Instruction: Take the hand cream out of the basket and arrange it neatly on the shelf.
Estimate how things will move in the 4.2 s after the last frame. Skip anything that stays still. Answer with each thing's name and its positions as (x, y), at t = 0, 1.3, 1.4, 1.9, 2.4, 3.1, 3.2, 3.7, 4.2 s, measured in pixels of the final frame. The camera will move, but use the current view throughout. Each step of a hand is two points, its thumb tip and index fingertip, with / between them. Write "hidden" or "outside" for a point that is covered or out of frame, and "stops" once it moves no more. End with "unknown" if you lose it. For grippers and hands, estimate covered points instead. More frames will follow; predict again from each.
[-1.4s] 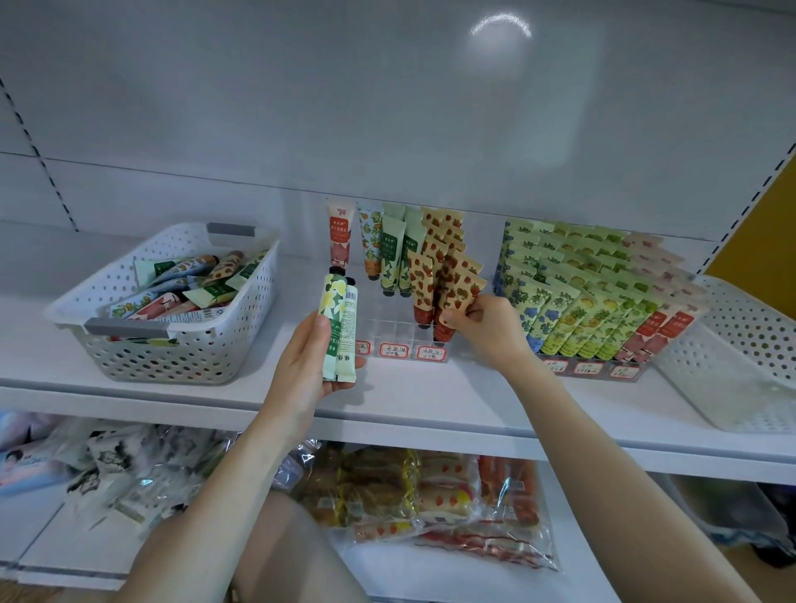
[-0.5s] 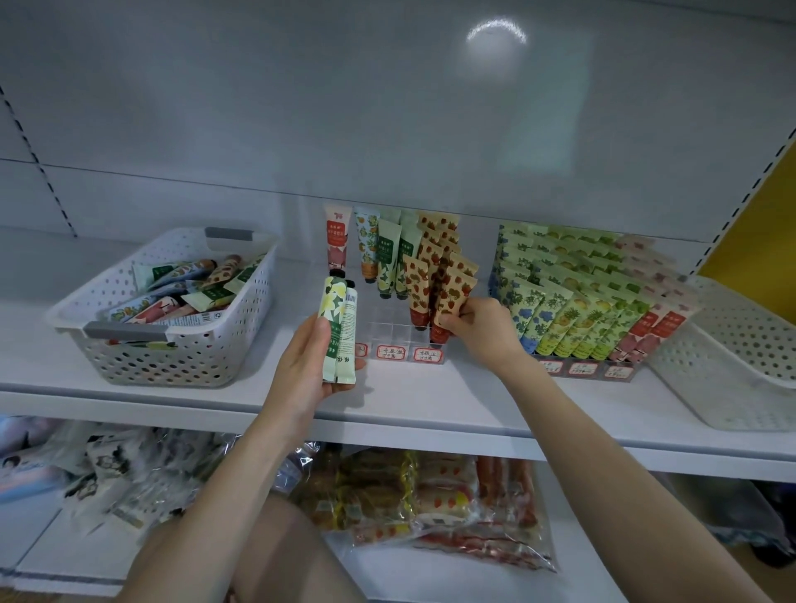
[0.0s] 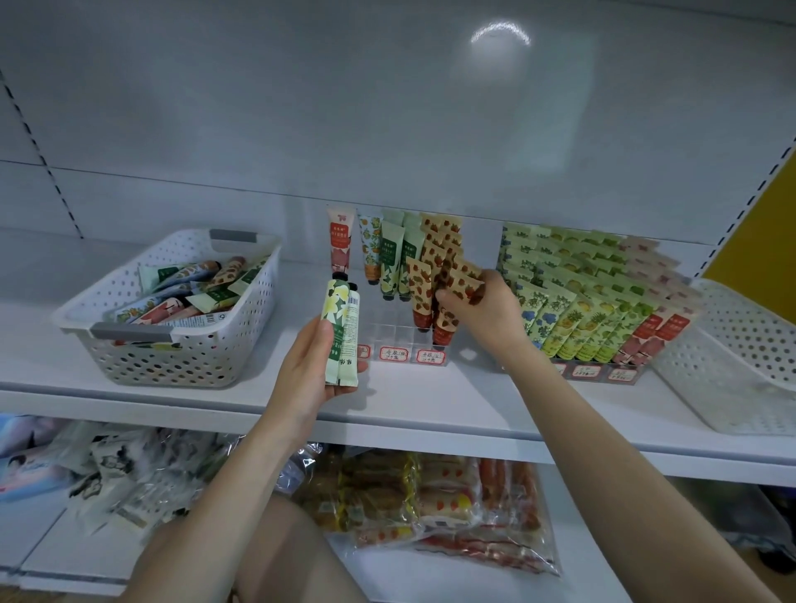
green lemon-print hand cream tube: (336, 328) (327, 329) (327, 330) (330, 331) (328, 329) (322, 322) (324, 322) (365, 337) (358, 346)
green lemon-print hand cream tube: (351, 337) (344, 338) (344, 339) (345, 338) (343, 337) (340, 344) (338, 350) (274, 303) (274, 311)
left hand: (327, 321)/(345, 311) (320, 322)/(334, 313) (320, 323)/(335, 313) (320, 322)/(335, 313) (316, 319)/(334, 310) (308, 316)/(323, 301) (312, 316)/(320, 299) (304, 317)/(291, 295) (308, 319)/(295, 315)
right hand: (439, 288)/(465, 274) (455, 243)/(455, 250) (425, 254)/(435, 252) (439, 260)/(446, 270) (440, 259)/(445, 263) (337, 309)/(334, 326) (345, 288)/(349, 314) (336, 313)/(336, 301) (370, 351)/(372, 340)

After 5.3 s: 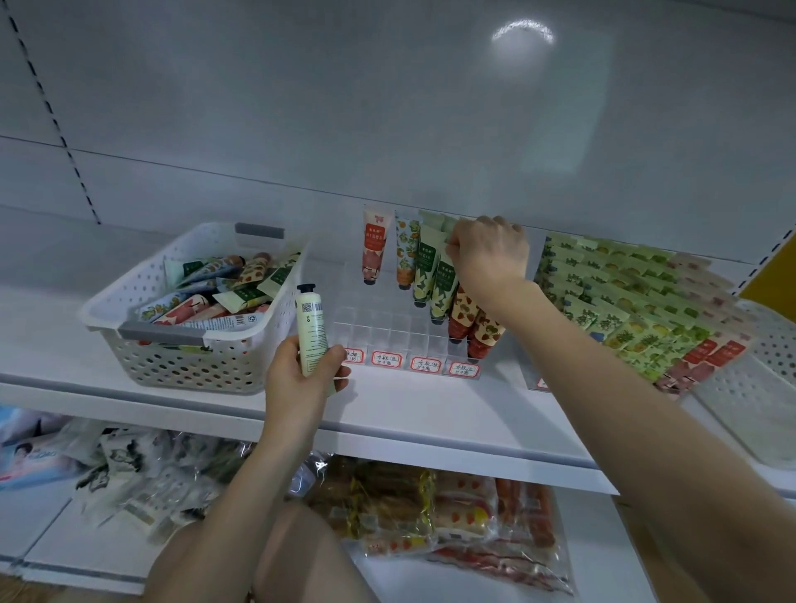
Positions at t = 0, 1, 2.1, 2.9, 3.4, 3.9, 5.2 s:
green lemon-print hand cream tube: (312, 336) (323, 327) (335, 346) (345, 346) (369, 311) (432, 269) (428, 277)
left hand: (337, 340)/(319, 327) (329, 321)/(337, 319) (352, 335)/(330, 307) (354, 327)/(337, 312) (351, 299)/(333, 292) (366, 387)/(356, 377) (365, 389)/(354, 380)
right hand: (464, 237)/(459, 238) (460, 240)/(458, 256) (472, 239)/(470, 248) (461, 232)/(464, 240) (404, 296)/(404, 287) (440, 230)/(447, 232) (430, 234)/(437, 231)

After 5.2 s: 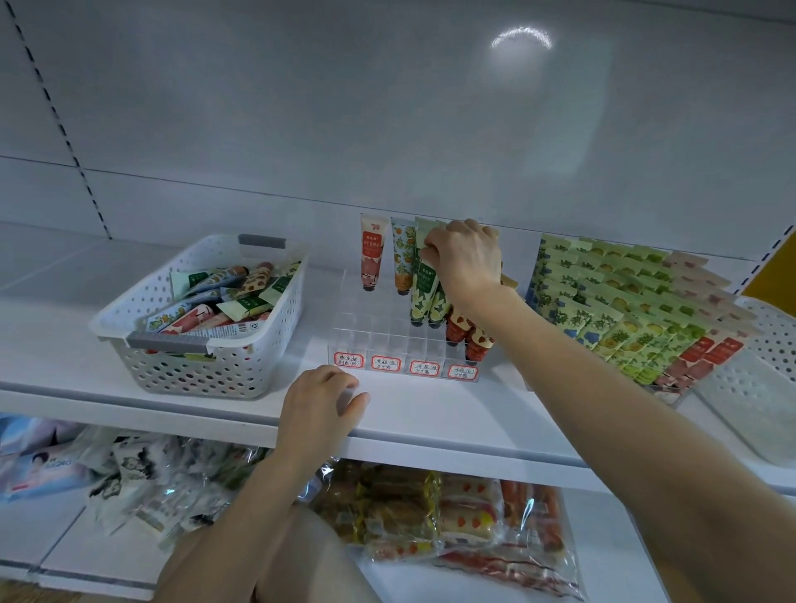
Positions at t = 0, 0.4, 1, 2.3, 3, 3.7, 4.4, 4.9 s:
strawberry-print hand cream tube: hidden hidden hidden hidden hidden (265, 220) (397, 281) (497, 330)
orange-print hand cream tube: hidden hidden hidden hidden hidden hidden (294, 229) (346, 340)
left hand: (365, 393)/(355, 385) (365, 397)/(353, 394) (365, 396)/(354, 394) (214, 268)/(204, 270) (230, 280)/(227, 282) (241, 289)/(228, 288) (318, 251)/(306, 261) (369, 359)/(363, 358)
right hand: (425, 241)/(432, 237) (425, 244)/(434, 238) (425, 240)/(429, 242) (295, 240)/(298, 250) (250, 268)/(236, 244) (274, 215)/(279, 234) (398, 296)/(403, 273) (499, 322)/(505, 326)

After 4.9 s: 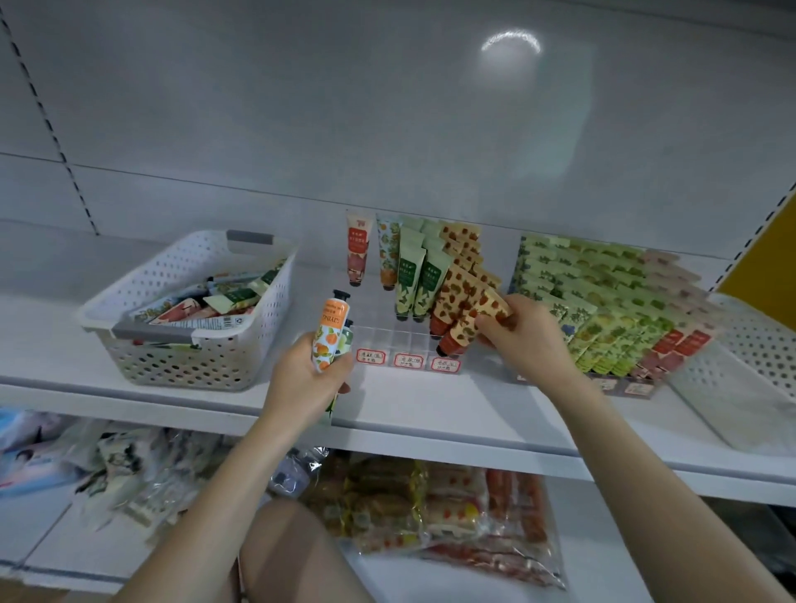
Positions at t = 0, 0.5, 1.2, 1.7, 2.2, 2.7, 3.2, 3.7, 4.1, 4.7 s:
strawberry-print hand cream tube: (474, 321) (449, 316) (442, 314) (443, 311) (432, 316) stops
orange-print hand cream tube: (330, 332) (329, 343) (334, 346) (332, 343) (328, 328) (313, 333) (276, 303) (304, 298) (301, 337) (304, 345)
green lemon-print hand cream tube: (341, 361) (341, 365) (345, 366) (343, 363) (346, 367) (350, 349) (346, 341) (385, 315) (422, 277) (426, 288)
left hand: (352, 350)/(347, 350) (347, 359)/(343, 356) (351, 362)/(347, 355) (353, 358)/(348, 350) (367, 345)/(354, 328) (354, 355)/(339, 345) (311, 322)/(304, 313) (338, 313)/(322, 311) (331, 342)/(314, 350) (332, 348)/(315, 348)
right hand: (479, 315)/(485, 319) (450, 290)/(460, 289) (445, 282)/(446, 273) (452, 277)/(457, 271) (397, 298)/(393, 297) (373, 302)/(370, 306) (381, 346)/(373, 346) (381, 309)/(386, 286) (426, 233)/(433, 242) (438, 245)/(452, 249)

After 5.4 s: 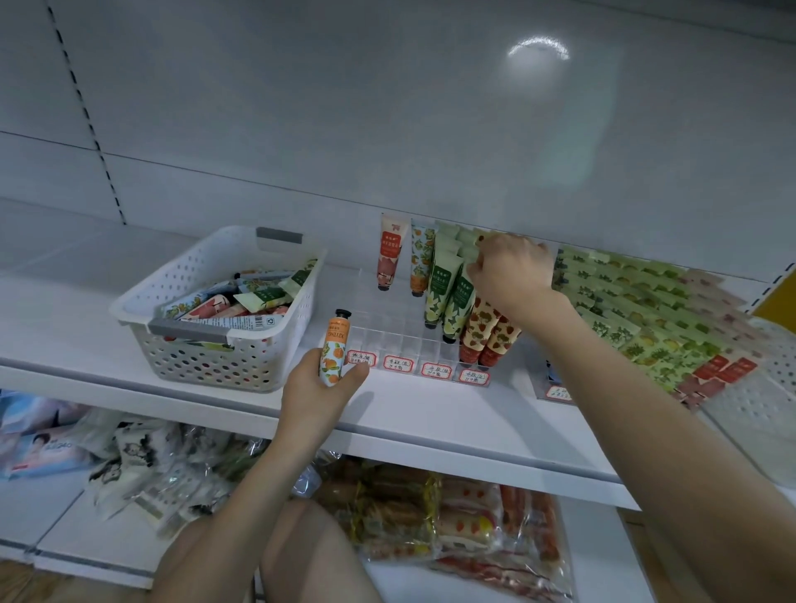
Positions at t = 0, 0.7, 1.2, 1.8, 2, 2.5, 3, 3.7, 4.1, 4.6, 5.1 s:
orange-print hand cream tube: (335, 348) (334, 346) (338, 350) (335, 351) (336, 350) (338, 349) (336, 349) (343, 348) (348, 343) (382, 328) (403, 350)
left hand: (360, 355)/(342, 351) (360, 352)/(341, 348) (363, 356)/(348, 354) (360, 357)/(344, 354) (361, 357)/(346, 352) (363, 355)/(347, 353) (361, 355)/(346, 353) (368, 354)/(353, 354) (361, 339)/(360, 366) (393, 354)/(390, 317) (376, 308)/(392, 295)
right hand: (485, 255)/(487, 262) (478, 253)/(490, 271) (474, 256)/(485, 271) (481, 270)/(485, 277) (482, 269)/(478, 270) (475, 272)/(477, 277) (464, 271)/(474, 276) (466, 251)/(464, 261) (459, 255)/(464, 266) (400, 257)/(396, 248) (389, 346)/(403, 345)

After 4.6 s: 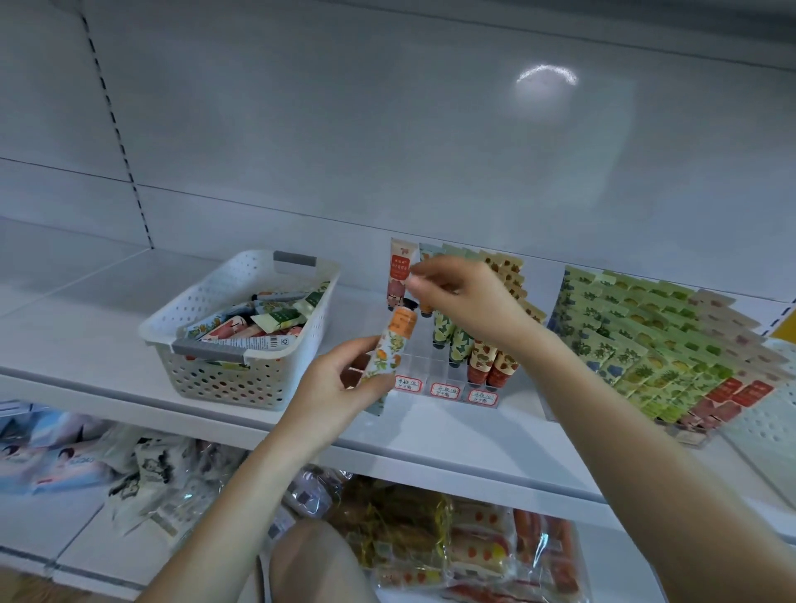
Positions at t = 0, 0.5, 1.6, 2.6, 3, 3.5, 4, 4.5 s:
orange-print hand cream tube: (389, 349) (410, 371) (429, 201) (415, 273) (416, 275) stops
left hand: (400, 375)/(397, 338) (385, 329)/(399, 318) (359, 404)/(357, 398) (359, 406)/(356, 399) (360, 406)/(356, 398) (361, 409)/(357, 401) (360, 406)/(357, 400) (360, 401)/(357, 397)
right hand: (407, 281)/(404, 272) (396, 367)/(410, 365) (454, 175)/(453, 202) (426, 232)/(426, 238) (424, 235)/(429, 233) (427, 238)/(432, 238) stops

